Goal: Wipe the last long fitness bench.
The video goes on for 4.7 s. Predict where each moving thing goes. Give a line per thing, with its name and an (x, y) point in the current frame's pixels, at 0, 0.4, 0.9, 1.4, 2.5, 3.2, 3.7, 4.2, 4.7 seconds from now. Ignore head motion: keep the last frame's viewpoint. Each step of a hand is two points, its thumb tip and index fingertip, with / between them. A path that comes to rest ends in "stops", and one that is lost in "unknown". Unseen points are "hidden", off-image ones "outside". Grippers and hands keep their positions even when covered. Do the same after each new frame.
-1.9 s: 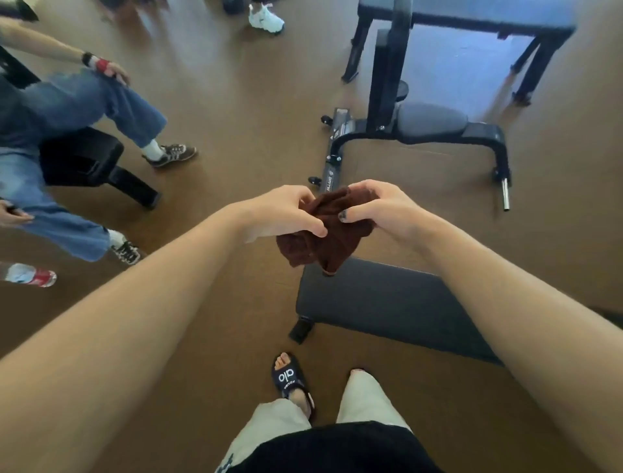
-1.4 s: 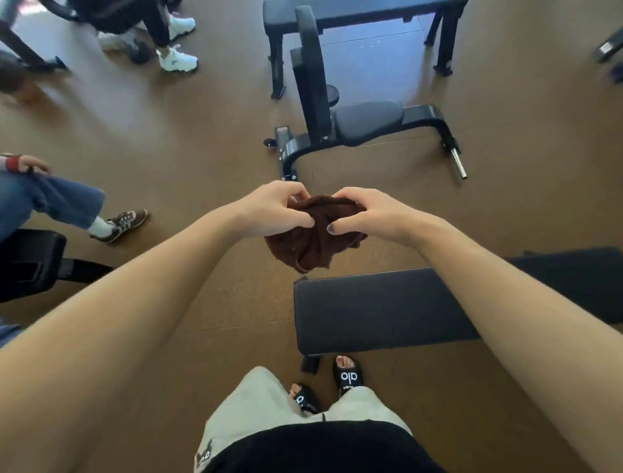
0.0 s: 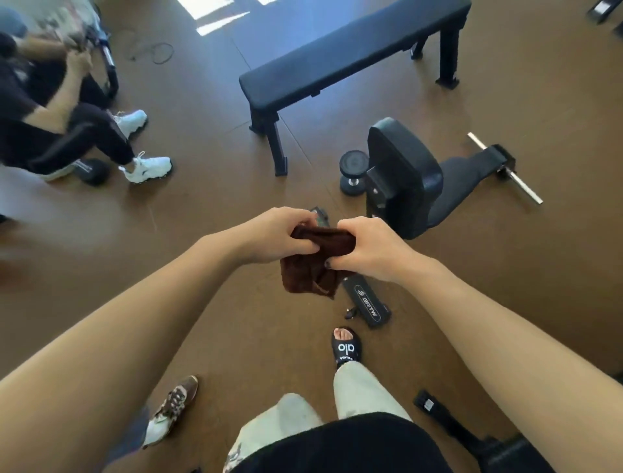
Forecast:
brown cleaning cloth: (315, 261) (266, 133) (220, 60) (263, 59) (269, 87) (270, 89) (273, 91) (276, 91) (279, 91)
left hand: (317, 244)/(317, 239) (253, 112)/(256, 115) (214, 37)/(217, 39) (237, 38)/(240, 41) (252, 75)/(254, 72) stops
right hand: (324, 261)/(329, 244) (266, 135)/(270, 123) (222, 56)/(226, 56) (266, 53)/(268, 50) (252, 91)/(260, 85) (259, 87)/(265, 81) (263, 86)/(270, 80) (268, 86)/(276, 81) (272, 84)/(279, 80)

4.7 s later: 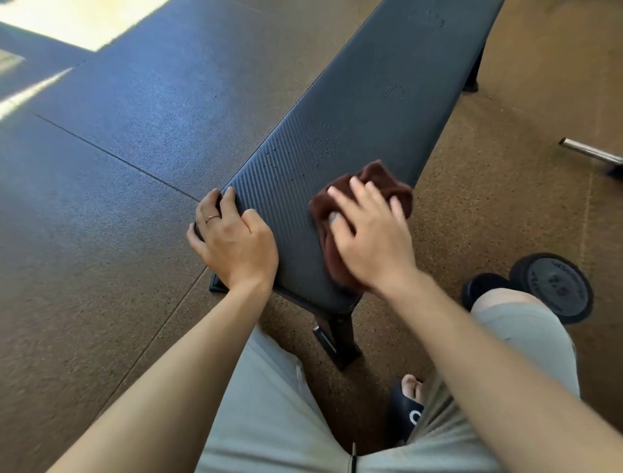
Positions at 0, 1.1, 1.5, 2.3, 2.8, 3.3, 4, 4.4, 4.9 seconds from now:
brown cleaning cloth: (360, 220) (345, 175) (320, 192) (307, 258) (295, 249) (279, 202) (255, 199) (238, 219) (271, 247)
left hand: (239, 213)/(227, 191) (234, 213)/(229, 191) (226, 209)/(221, 188) (191, 222)/(209, 215) (191, 222)/(210, 217) (280, 186)/(270, 151) (252, 182)/(241, 163) (221, 185)/(224, 194) (296, 251)/(289, 222)
right hand: (335, 212)/(333, 186) (311, 168)/(309, 145) (286, 190)/(277, 167) (268, 271)/(256, 237) (256, 259)/(247, 227) (329, 169)/(329, 151) (323, 186)/(327, 168) (323, 181)/(326, 168) (339, 180)/(335, 168)

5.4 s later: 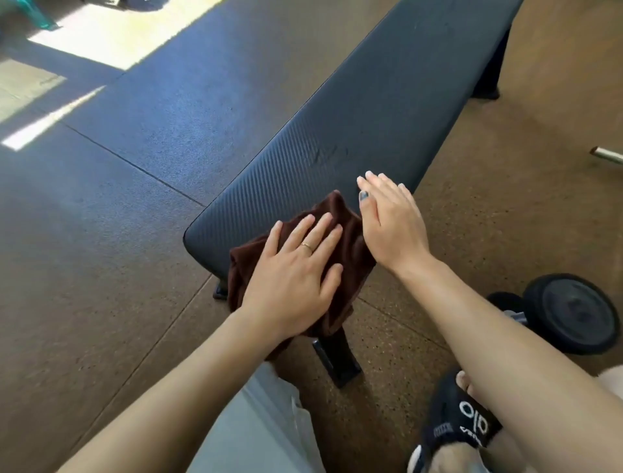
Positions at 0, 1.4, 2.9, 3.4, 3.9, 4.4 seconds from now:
brown cleaning cloth: (302, 265) (339, 152) (325, 121) (343, 130) (352, 150) (364, 139)
left hand: (339, 260)/(337, 222) (363, 144)/(347, 123) (353, 101)/(339, 83) (376, 116)/(368, 95) (388, 143)/(375, 119) (406, 134)/(394, 110)
right hand: (368, 193)/(363, 176) (395, 113)/(395, 118) (404, 111)/(402, 116) (415, 100)/(405, 112) (419, 101)/(408, 111) (454, 94)/(462, 102)

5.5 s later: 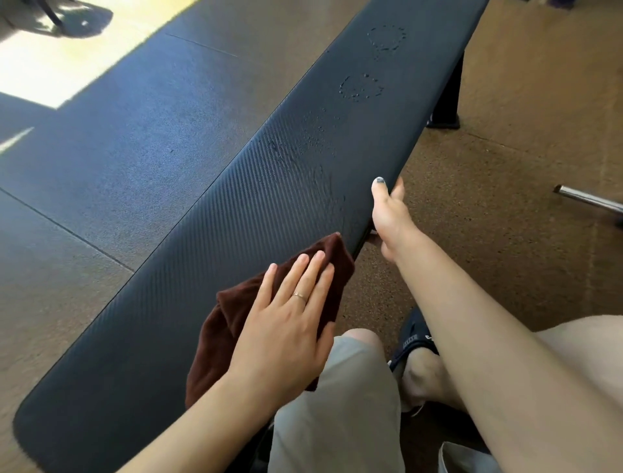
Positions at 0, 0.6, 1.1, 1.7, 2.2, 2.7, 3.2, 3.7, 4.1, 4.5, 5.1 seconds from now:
brown cleaning cloth: (268, 314) (317, 229) (331, 207) (327, 209) (317, 175) (307, 173) (290, 155) (277, 156) (237, 198) (269, 155) (321, 199)
left hand: (328, 322)/(323, 270) (368, 229)/(349, 189) (381, 206)/(359, 168) (371, 208)/(349, 169) (344, 167)/(327, 139) (336, 161)/(323, 135) (309, 136)/(300, 113) (300, 133)/(288, 110) (240, 156)/(230, 175) (285, 117)/(264, 123) (351, 209)/(318, 182)
right hand: (378, 181)/(396, 176) (387, 127)/(402, 158) (393, 123)/(395, 164) (398, 121)/(396, 160) (399, 123)/(394, 162) (405, 125)/(395, 161) (411, 129)/(398, 158) (413, 131)/(402, 154) (414, 127)/(397, 157) (413, 127)/(400, 156) (409, 133)/(398, 159)

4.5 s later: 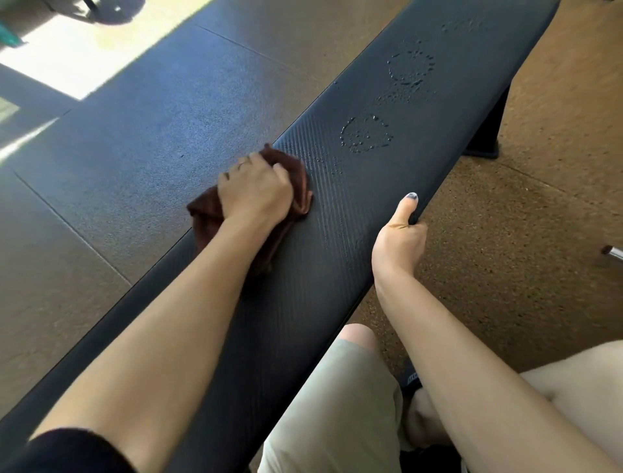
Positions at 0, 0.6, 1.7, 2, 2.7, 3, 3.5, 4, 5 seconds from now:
brown cleaning cloth: (253, 205) (293, 280) (350, 241) (348, 224) (374, 203) (357, 223) (359, 187) (324, 170) (309, 152)
left hand: (272, 167)/(252, 167) (323, 302)/(295, 255) (287, 210)/(278, 163) (273, 213)/(266, 187) (278, 224)/(268, 190) (277, 223)/(268, 188) (276, 223)/(268, 189) (268, 225)/(263, 191) (262, 210)/(261, 181)
right hand: (420, 196)/(406, 218) (416, 200)/(404, 220) (334, 254)/(358, 217) (322, 224)/(353, 196) (369, 201)/(379, 171) (344, 245)/(350, 208) (337, 200)/(327, 172) (302, 176)/(288, 158) (297, 161)/(272, 146)

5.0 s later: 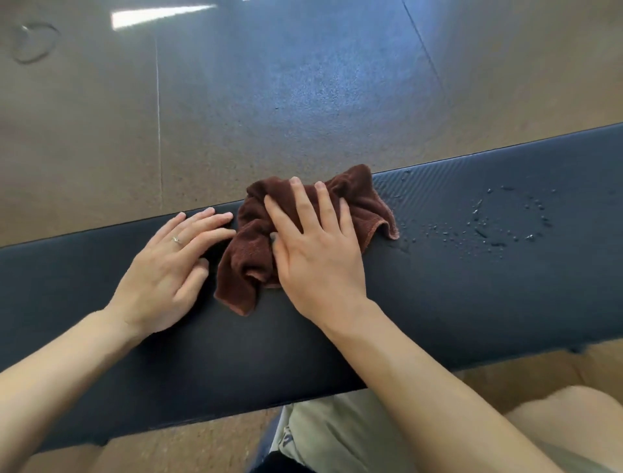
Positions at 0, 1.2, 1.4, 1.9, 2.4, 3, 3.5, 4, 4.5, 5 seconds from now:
brown cleaning cloth: (304, 229) (253, 288) (220, 247) (314, 200) (376, 204) (420, 233) (473, 260) (524, 279) (571, 274) (535, 318)
left hand: (202, 258)/(233, 225) (236, 295)/(236, 275) (230, 248)/(228, 224) (324, 188)/(325, 169) (397, 210)/(400, 190) (439, 253)/(444, 233) (487, 283)/(495, 260) (559, 299)/(566, 273) (609, 292)/(602, 264) (551, 347)/(554, 299)
right hand: (279, 232)/(274, 197) (380, 223)/(390, 195) (373, 221)/(384, 191) (453, 275)/(475, 243) (463, 276)/(482, 246) (514, 296)/(547, 272) (600, 295)/outside outside outside outside

